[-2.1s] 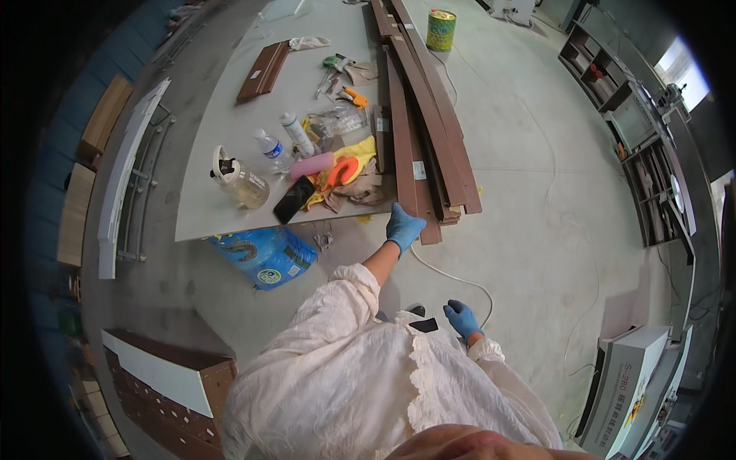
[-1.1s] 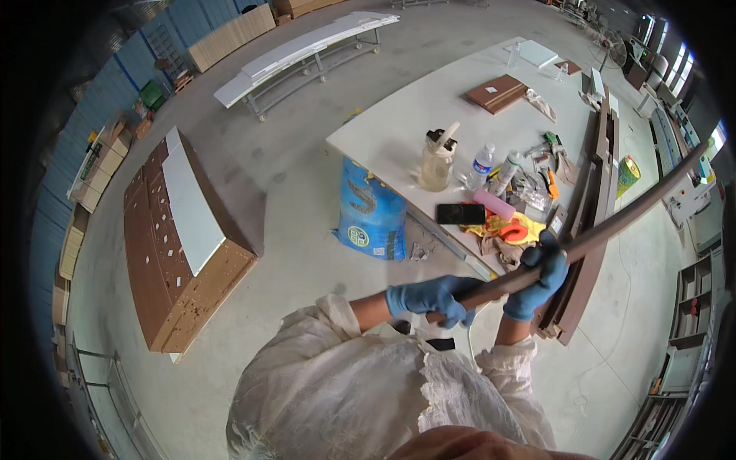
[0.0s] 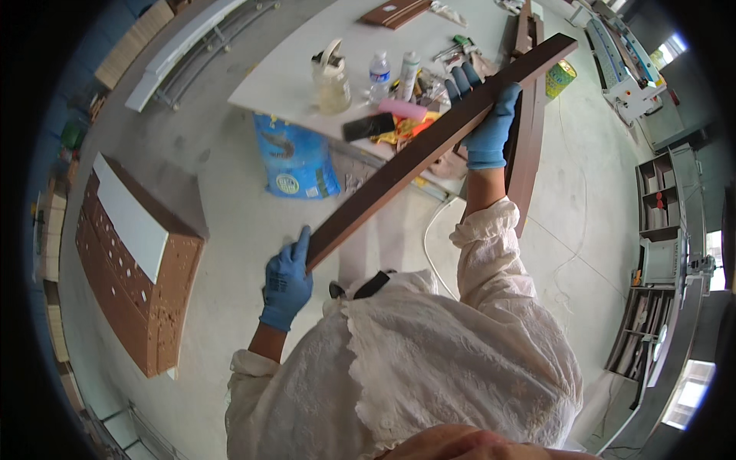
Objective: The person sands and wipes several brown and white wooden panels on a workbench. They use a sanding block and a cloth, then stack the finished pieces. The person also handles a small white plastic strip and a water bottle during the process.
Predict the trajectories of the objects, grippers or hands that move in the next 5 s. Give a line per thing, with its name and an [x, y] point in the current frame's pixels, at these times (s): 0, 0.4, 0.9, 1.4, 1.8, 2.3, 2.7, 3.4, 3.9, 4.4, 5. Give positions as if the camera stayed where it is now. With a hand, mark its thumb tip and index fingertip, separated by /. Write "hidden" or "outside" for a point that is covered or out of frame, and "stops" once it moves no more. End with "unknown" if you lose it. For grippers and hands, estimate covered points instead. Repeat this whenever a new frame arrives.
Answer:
long narrow brown wooden strip: [443, 136] [346, 167] [261, 166] [226, 115] [240, 91] [226, 103] [214, 91] [262, 37] [291, 9] [333, 6] [348, 8]
white wiping cloth: [449, 14] [449, 14] [449, 14] [449, 14] [449, 14] [449, 14] [449, 14] [449, 14] [449, 14] [449, 14] [458, 28]
small yellow sticker: hidden [222, 321] [199, 288] [179, 244] [174, 199] [153, 176] [150, 128] [213, 33] outside outside outside
left hand: [307, 270]/[303, 230] [276, 266]/[242, 231] [229, 301]/[201, 283] [211, 250]/[212, 245] [186, 227]/[194, 227] [158, 189]/[163, 187] [152, 127]/[157, 126] [215, 28]/[219, 29] outside outside outside
right hand: [513, 87]/[484, 71] [386, 104]/[376, 87] [280, 85]/[266, 82] [228, 65]/[223, 66] [256, 47]/[251, 48] [255, 65]/[254, 66] [266, 66]/[265, 68] [308, 47]/[307, 47] [315, 40]/[310, 54] outside/[420, 3] [456, 18]/[464, 21]

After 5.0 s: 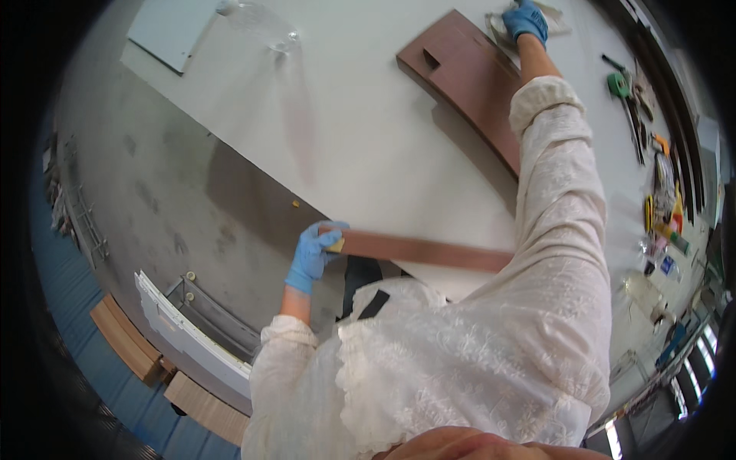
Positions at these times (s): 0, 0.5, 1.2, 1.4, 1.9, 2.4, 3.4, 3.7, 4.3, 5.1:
long narrow brown wooden strip: [471, 258] [500, 256] [508, 245] [494, 242] [491, 240] [490, 239] [482, 240] [480, 233] [476, 230] [478, 248]
white wiping cloth: [529, 22] [408, 231] [441, 236] [534, 266] [554, 279] [554, 279] [540, 250] [603, 257] [601, 256] [337, 241]
small yellow sticker: [335, 245] [348, 230] [336, 222] [336, 222] [340, 219] [341, 218] [317, 242] [313, 238] stops
left hand: [337, 233]/[341, 226] [351, 216]/[358, 210] [341, 211]/[346, 202] [339, 211]/[344, 201] [342, 210]/[348, 201] [343, 208]/[349, 198] [320, 232]/[324, 224] [315, 229]/[315, 222] [312, 229]/[313, 222] [290, 204]/[331, 215]
right hand: [512, 9]/outside [384, 265]/[384, 244] [434, 261]/[438, 246] [521, 277]/[534, 268] [496, 254]/[501, 252] [495, 253]/[499, 252] [526, 269]/[540, 256] [594, 259]/[603, 254] [593, 260]/[603, 256] [318, 262]/[311, 244]

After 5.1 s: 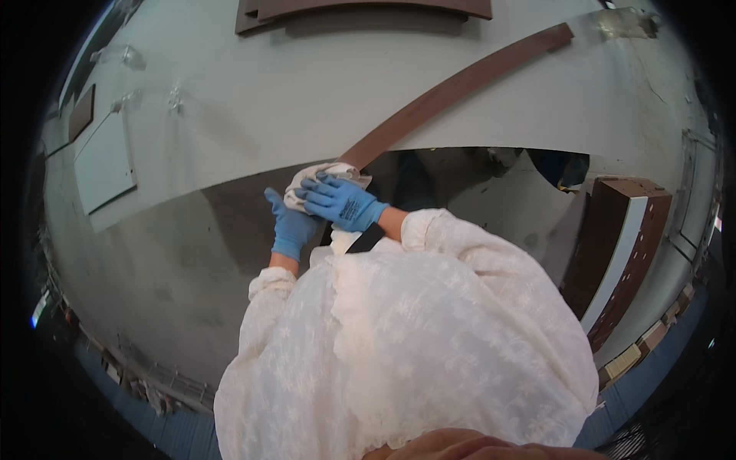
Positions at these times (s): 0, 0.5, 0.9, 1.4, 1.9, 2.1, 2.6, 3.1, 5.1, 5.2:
long narrow brown wooden strip: [446, 94] [439, 95] [458, 98] [454, 94] [423, 100] [413, 105] [414, 97] [405, 100] [414, 101] [412, 102]
white wiping cloth: [322, 184] [473, 52] [563, 30] [584, 47] stops
small yellow sticker: [310, 201] [311, 198] [312, 206] [319, 201] [301, 178] [299, 175] [300, 166] [298, 169] [299, 176] [298, 176]
left hand: [265, 189]/[310, 175] [297, 187]/[307, 185] [297, 194]/[304, 191] [302, 188]/[314, 179] [266, 173]/[296, 150] [261, 169]/[292, 145] [264, 164]/[292, 141] [266, 163]/[289, 141] [280, 159]/[300, 149] [281, 158]/[300, 148]
right hand: [324, 216]/[303, 203] [485, 68]/[480, 49] [566, 28]/[573, 22] [467, 66]/[460, 60] [328, 164]/[330, 158] [323, 167]/[325, 159] [315, 158]/[314, 150] [311, 161]/[310, 154] [308, 186]/[310, 180] [305, 184]/[309, 180]

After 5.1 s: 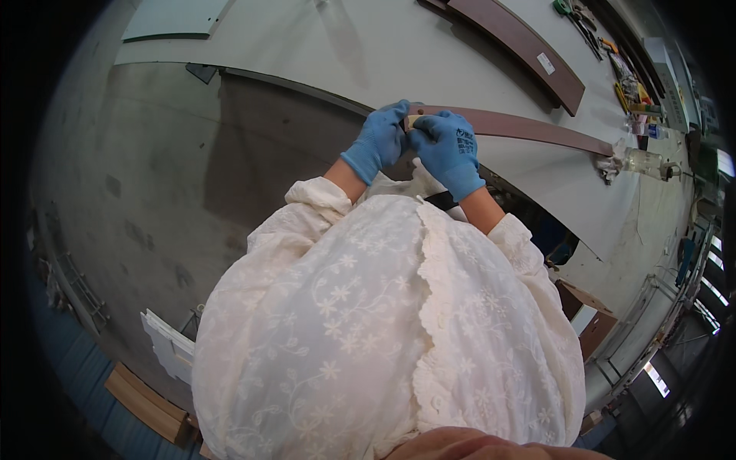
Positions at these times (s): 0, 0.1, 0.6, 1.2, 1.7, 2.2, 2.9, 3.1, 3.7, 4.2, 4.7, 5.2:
small yellow sticker: [413, 122] [413, 121] [408, 122] [417, 121] [414, 121] [416, 131] [428, 130] [433, 129] [449, 133] [446, 136] [441, 140] [476, 126]
left hand: [400, 101]/[419, 106] [401, 101]/[420, 105] [403, 104]/[413, 110] [404, 104]/[419, 108] [407, 106]/[414, 110] [407, 115]/[423, 119] [413, 116]/[424, 120] [414, 116]/[425, 120] [417, 120]/[427, 124] [416, 121]/[424, 123] [414, 124]/[421, 127] [401, 127]/[411, 129]
right hand: [415, 134]/[418, 131] [415, 131]/[418, 131] [408, 130]/[416, 130] [417, 132]/[420, 126] [417, 130]/[422, 127] [424, 132]/[427, 129] [433, 130]/[438, 129] [440, 130]/[444, 130] [459, 132]/[462, 133] [461, 136]/[470, 128] [448, 139]/[453, 142] [483, 123]/[476, 121]

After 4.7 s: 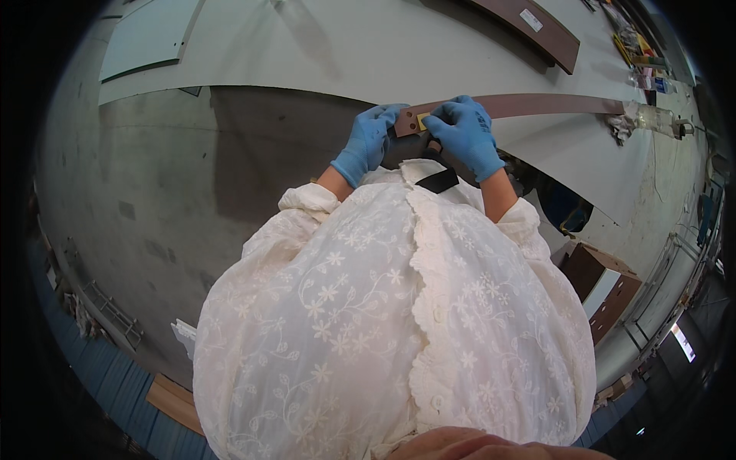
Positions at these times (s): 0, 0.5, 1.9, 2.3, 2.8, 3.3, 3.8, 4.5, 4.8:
long narrow brown wooden strip: [527, 103] [521, 102] [503, 98] [522, 112] [571, 161] [642, 300] [582, 326] [550, 377] [540, 390]
small yellow sticker: [423, 121] [461, 99] hidden hidden hidden hidden hidden hidden hidden
left hand: [393, 108]/[403, 109] [382, 112]/[393, 112] [363, 105]/[372, 105] [379, 119]/[395, 115] [404, 235]/[420, 204] [561, 316]/[580, 299] [592, 328]/[591, 323] [554, 385]/[551, 384] [545, 397]/[543, 397]
right hand: [430, 119]/[438, 120] [467, 95]/[460, 93] [514, 144]/[510, 142] [503, 189]/[501, 184] [526, 158]/[516, 142] [574, 320]/[590, 327] [548, 339]/[560, 344] [485, 401]/[476, 398] [483, 407]/[480, 404]

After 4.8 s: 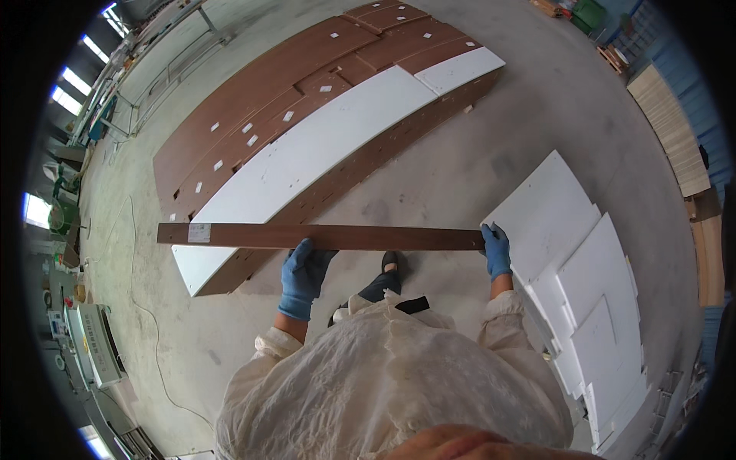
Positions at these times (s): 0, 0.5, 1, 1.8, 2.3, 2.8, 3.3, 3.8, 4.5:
long narrow brown wooden strip: [322, 237] [412, 103] [440, 59] [468, 34] [448, 26] [422, 29] [409, 34] [406, 41] [397, 46]
left hand: [305, 245]/[313, 236] [413, 97]/[419, 99] [427, 60]/[433, 62] [456, 34]/[457, 35] [443, 27]/[445, 28] [413, 28]/[412, 35] [401, 32]/[398, 40] [409, 43]/[400, 46] [413, 46]/[403, 49]
right hand: [484, 226]/[484, 227] [550, 145]/[548, 150] [532, 63]/[532, 67] [527, 36]/[523, 36] [505, 22]/[501, 23] [470, 17]/[467, 18] [449, 21]/[446, 22] [446, 25]/[444, 26] [442, 27]/[442, 26]

